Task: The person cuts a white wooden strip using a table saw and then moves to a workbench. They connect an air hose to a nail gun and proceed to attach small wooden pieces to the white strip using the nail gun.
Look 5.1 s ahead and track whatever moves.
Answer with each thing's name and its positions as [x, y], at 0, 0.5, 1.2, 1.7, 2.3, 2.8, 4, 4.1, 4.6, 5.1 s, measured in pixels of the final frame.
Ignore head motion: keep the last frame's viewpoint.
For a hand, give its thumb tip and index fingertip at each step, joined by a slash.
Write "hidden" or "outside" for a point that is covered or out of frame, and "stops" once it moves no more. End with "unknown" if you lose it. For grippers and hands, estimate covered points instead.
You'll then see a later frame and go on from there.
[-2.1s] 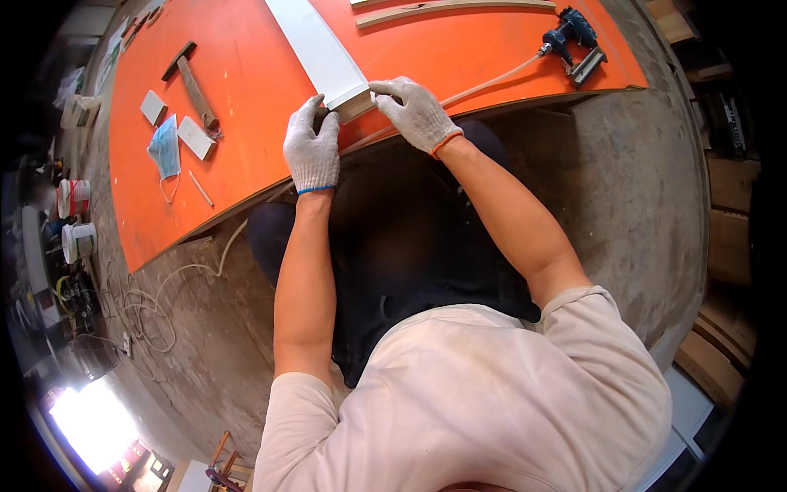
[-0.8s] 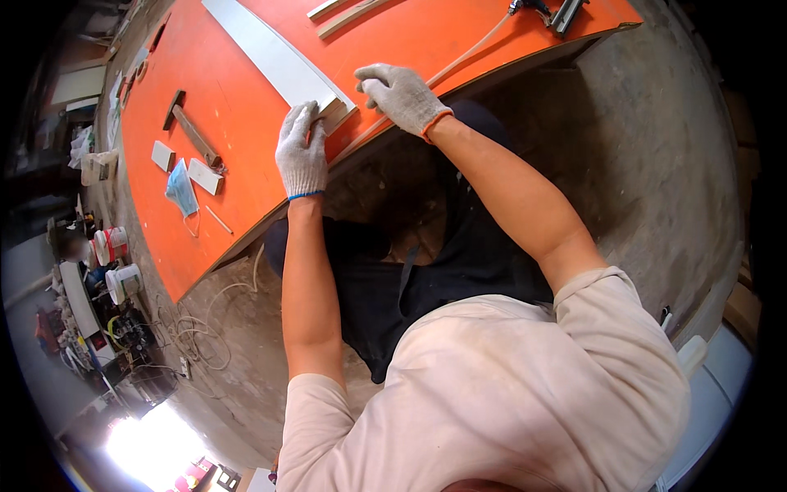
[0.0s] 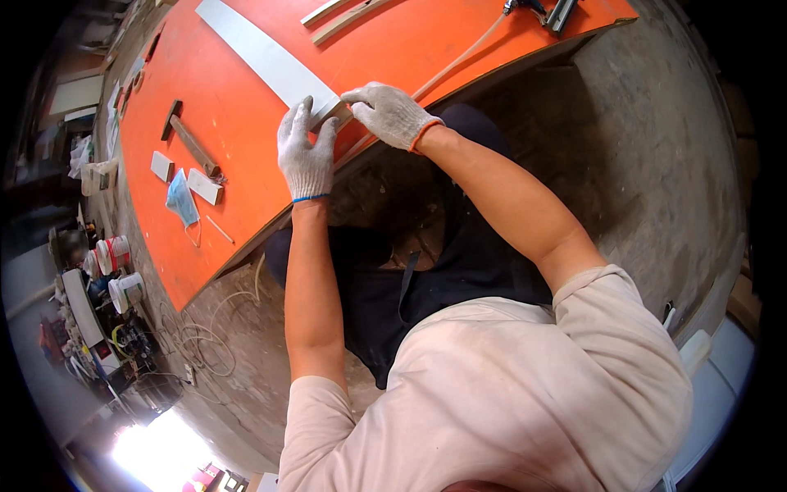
blue pneumatic nail gun: [544, 9] [544, 9] outside outside [331, 142] [270, 189] [279, 165] [290, 152] [291, 149] [269, 172]
right hand: [356, 104]/[346, 99] [354, 113]/[340, 104] outside outside [420, 88]/[437, 106] [342, 82]/[376, 120] [359, 62]/[383, 115] [361, 65]/[380, 109] [355, 77]/[378, 124] [341, 80]/[372, 118]

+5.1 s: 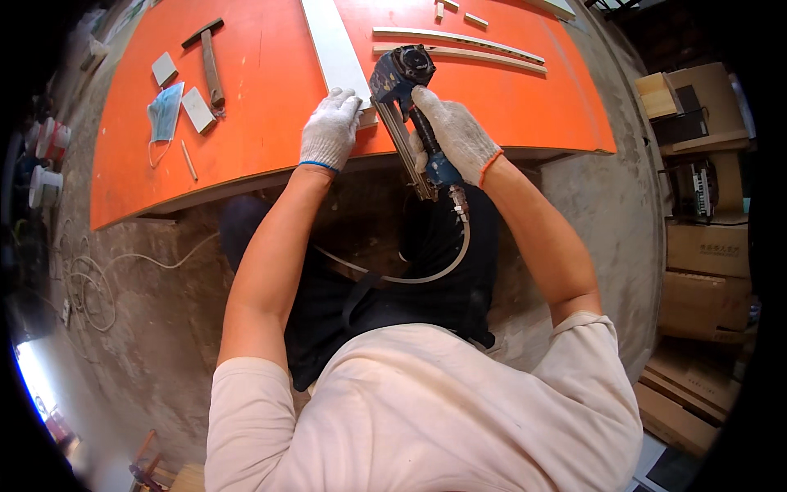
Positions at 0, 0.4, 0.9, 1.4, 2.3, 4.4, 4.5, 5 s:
blue pneumatic nail gun: [407, 106] [404, 109] [400, 108] [398, 112] [381, 116] [392, 111] [391, 112] [385, 113]
right hand: [417, 90]/[415, 131] [419, 92]/[415, 136] [415, 86]/[413, 134] [416, 85]/[414, 135] [401, 91]/[401, 138] [417, 86]/[414, 132] [415, 86]/[410, 128] [407, 88]/[408, 141]

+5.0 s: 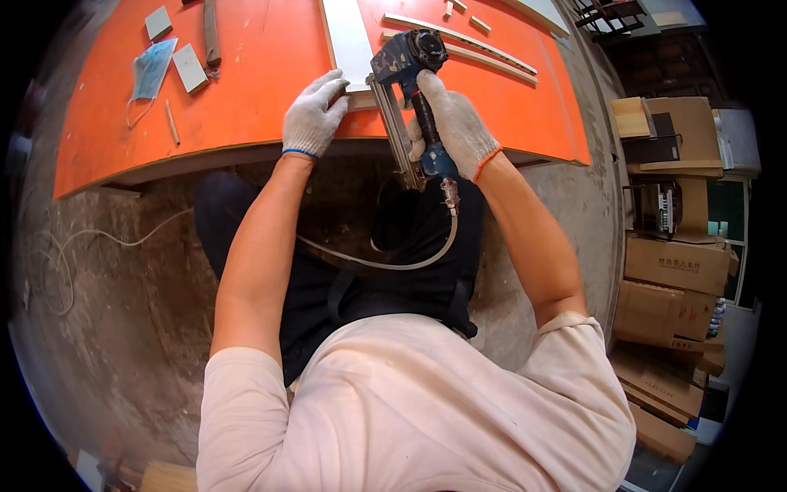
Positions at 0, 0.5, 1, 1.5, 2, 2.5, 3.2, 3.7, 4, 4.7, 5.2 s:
blue pneumatic nail gun: [409, 93] [403, 95] [396, 94] [498, 84] [496, 110] [492, 102] [499, 108] stops
long white wooden strip: [347, 30] [347, 30] [347, 30] [347, 30] [344, 2] outside [261, 9] stops
long white wooden strip: hidden hidden hidden hidden hidden [337, 19] [337, 19] [337, 19] [331, 16] [331, 22] [310, 41]
small white-faced wooden block: [358, 89] [356, 89] [351, 90] [363, 88] [354, 97] [276, 87] [260, 81] stops
small white-faced wooden block: [480, 25] [480, 25] [480, 25] [480, 25] [480, 25] [480, 25] [473, 26] [377, 76] [360, 103] [374, 119] [387, 117]
left hand: [344, 98]/[341, 81] [342, 96]/[344, 80] [332, 96]/[339, 77] [348, 99]/[339, 75] [343, 96]/[348, 83] [276, 98]/[273, 85] [343, 117]/[349, 93] [323, 112]/[318, 80] [330, 128]/[323, 96] [322, 112]/[326, 108] [278, 110]/[326, 109]
right hand: [421, 75]/[411, 126] [417, 76]/[408, 128] [408, 75]/[402, 118] [525, 70]/[499, 86] [520, 116]/[499, 107] [514, 90]/[505, 104] [479, 33]/[479, 24] [379, 93]/[381, 90] [361, 118]/[365, 114] [372, 137]/[366, 122] [380, 133]/[376, 124]

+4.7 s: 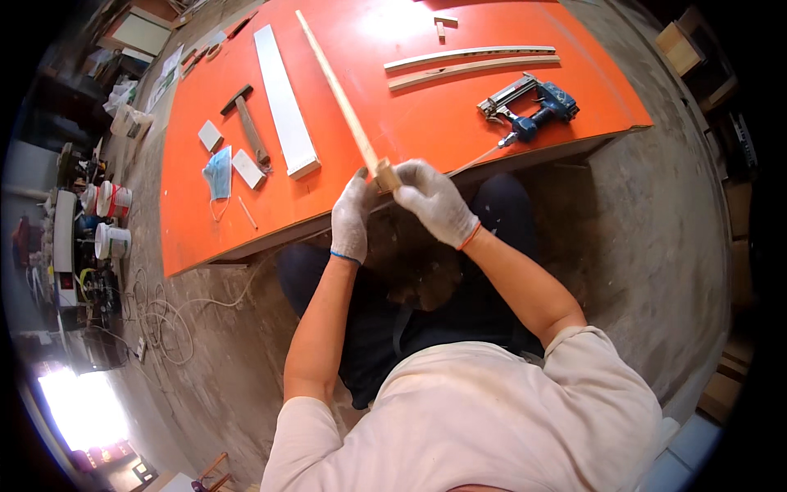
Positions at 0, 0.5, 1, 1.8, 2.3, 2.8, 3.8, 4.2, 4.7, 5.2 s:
long white wooden strip: [341, 96] [332, 118] [336, 119] [337, 103] [346, 105] stops
small white-faced wooden block: [389, 176] [409, 165] [405, 168] [399, 178] [405, 152] [373, 166] stops
left hand: [357, 179]/[367, 170] [323, 187]/[364, 173] [344, 182]/[365, 170] [383, 187]/[368, 167] [358, 175]/[358, 189] [368, 180]/[353, 164] [364, 177]/[355, 163] [363, 177]/[354, 163] [363, 177]/[355, 163] [377, 171]/[365, 152]
right hand: [398, 190]/[392, 177] [414, 180]/[411, 172] [412, 180]/[408, 174] [407, 190]/[404, 184] [420, 162]/[418, 148] [387, 164]/[380, 155] [393, 162]/[397, 159] [393, 162]/[397, 159] [388, 152]/[401, 162] [387, 155]/[396, 161]

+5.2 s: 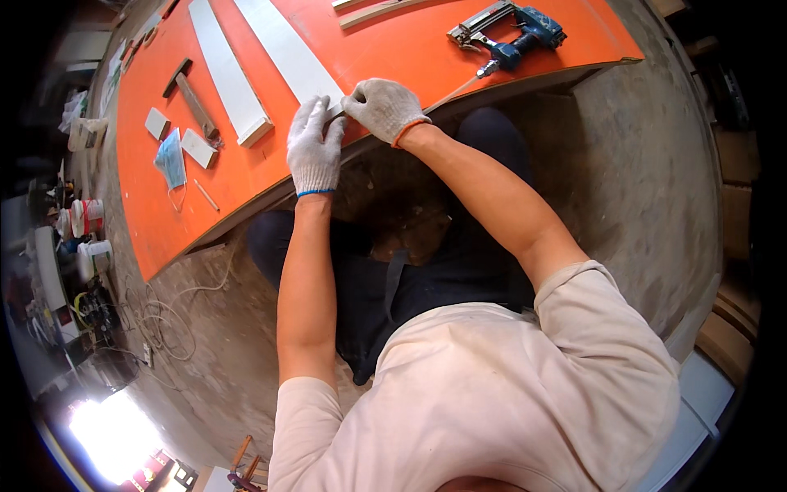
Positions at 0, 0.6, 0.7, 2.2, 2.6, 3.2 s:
blue pneumatic nail gun: [508, 34] [510, 45] [504, 45] [359, 103] stops
small white-faced wooden block: [336, 112] [344, 109] [342, 111] [349, 103] [349, 103] [337, 112]
left hand: [337, 120]/[321, 102] [335, 120]/[330, 105] [335, 120]/[329, 106] [348, 111]/[338, 98] [350, 111]/[339, 97] [325, 128]/[314, 113]
right hand: [346, 101]/[359, 106] [528, 43]/[530, 55] [525, 41]/[525, 57] [364, 73]/[393, 121] [357, 83]/[391, 126] [354, 76]/[393, 132]

